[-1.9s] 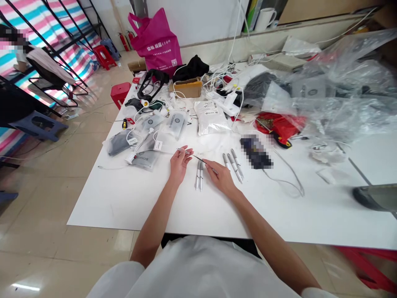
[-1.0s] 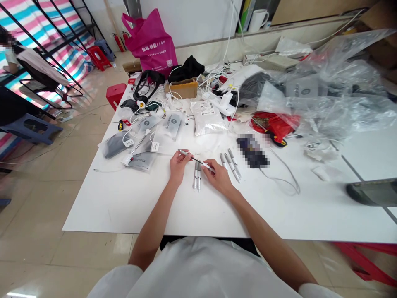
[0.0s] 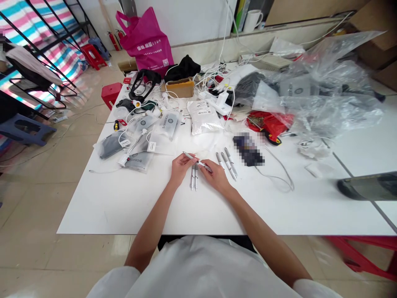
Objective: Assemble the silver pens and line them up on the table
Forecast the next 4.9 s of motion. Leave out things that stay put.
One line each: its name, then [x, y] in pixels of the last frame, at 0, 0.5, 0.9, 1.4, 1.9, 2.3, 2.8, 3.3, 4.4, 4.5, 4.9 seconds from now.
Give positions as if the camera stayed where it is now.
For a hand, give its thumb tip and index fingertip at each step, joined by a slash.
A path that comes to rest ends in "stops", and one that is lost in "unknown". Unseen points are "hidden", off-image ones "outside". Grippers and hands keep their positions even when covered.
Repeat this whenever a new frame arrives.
right hand: [200, 166]/[199, 165] [200, 166]/[201, 167] [201, 166]/[200, 167] [201, 166]/[200, 167] [202, 166]/[200, 167] [201, 166]/[201, 165] [202, 166]/[201, 165] [201, 170]/[200, 165] [195, 185]/[188, 178] stops

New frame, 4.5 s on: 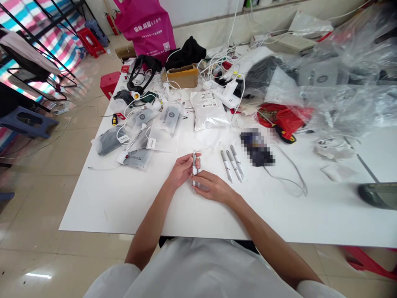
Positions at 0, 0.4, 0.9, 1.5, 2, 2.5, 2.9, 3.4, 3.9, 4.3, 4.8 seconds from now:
silver pen: [194, 164] [196, 169] [200, 175] [203, 177] [202, 174] stops
crumpled white tissue: [337, 172] [337, 172] [337, 172] [337, 172] [337, 170] [277, 184] [216, 200] [212, 201] [215, 211] [225, 193] [332, 164]
left hand: [193, 158]/[200, 156] [196, 161]/[200, 157] [203, 168]/[204, 161] [207, 166]/[211, 159] [203, 165]/[208, 158] [233, 206]/[239, 204] [212, 198]/[211, 198] [203, 201]/[203, 204] [203, 208]/[200, 216] [212, 203]/[213, 202] [201, 191]/[202, 192]
right hand: [196, 187]/[189, 179] [195, 190]/[189, 181] [199, 200]/[195, 189] [239, 192]/[238, 181] [327, 166]/[337, 171] unknown

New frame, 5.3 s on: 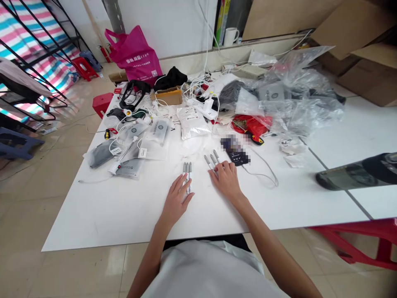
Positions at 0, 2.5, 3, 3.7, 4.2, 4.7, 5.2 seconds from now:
silver pen: [209, 164] [202, 162] [203, 162] [198, 166] [194, 167] stops
right hand: [210, 171]/[215, 171] [200, 162]/[199, 163] [199, 162]/[199, 163] [197, 166]/[195, 171] [193, 170]/[195, 174] [192, 170]/[193, 171] [192, 170]/[193, 167]

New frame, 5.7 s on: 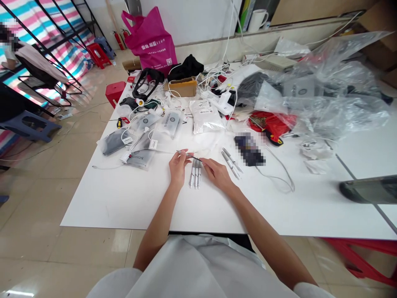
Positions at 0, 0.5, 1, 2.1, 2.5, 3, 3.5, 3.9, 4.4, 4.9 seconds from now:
left hand: [184, 151]/[187, 150] [179, 149]/[183, 148] [184, 151]/[186, 150] [202, 160]/[200, 157] stops

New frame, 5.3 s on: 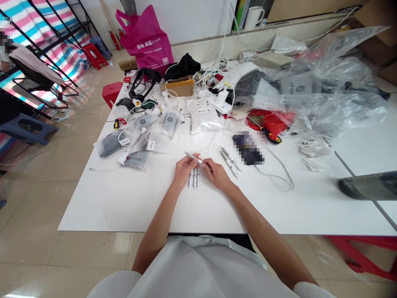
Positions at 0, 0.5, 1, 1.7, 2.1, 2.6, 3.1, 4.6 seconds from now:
silver pen: [197, 160] [199, 159] [200, 163] [193, 165] [192, 165] [195, 165] [200, 169] [200, 177]
silver pen: [228, 164] [228, 164] [228, 164] [228, 164] [228, 164] [228, 164] [228, 164] [221, 152]
left hand: [198, 159]/[199, 155] [195, 157]/[195, 152] [191, 155]/[192, 154] [186, 152]/[192, 152] [188, 155]/[194, 156] [195, 159]/[196, 153] [200, 162]/[199, 153] [199, 161]/[200, 155]
right hand: [202, 165]/[201, 165] [203, 165]/[203, 165] [201, 166]/[203, 166] [195, 184]/[190, 175] [192, 185]/[188, 180] [192, 187]/[190, 180] [202, 176]/[199, 173] [221, 156]/[220, 154]

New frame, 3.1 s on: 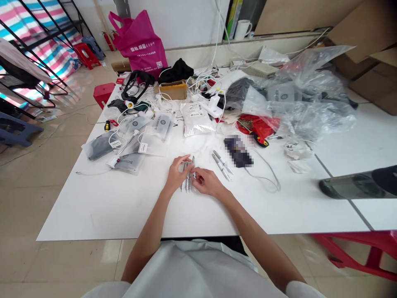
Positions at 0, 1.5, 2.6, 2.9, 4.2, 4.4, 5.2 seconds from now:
silver pen: [220, 166] [213, 155] [193, 169] [192, 157] [192, 163] stops
left hand: [193, 165]/[192, 156] [191, 164]/[192, 158] [190, 162]/[189, 161] [192, 157]/[195, 152] [192, 160]/[190, 160] stops
right hand: [194, 179]/[191, 176] [213, 158]/[212, 157] [191, 169]/[194, 176] [193, 160]/[192, 168] [193, 168]/[193, 170] [194, 166]/[194, 169] [194, 165]/[193, 164]

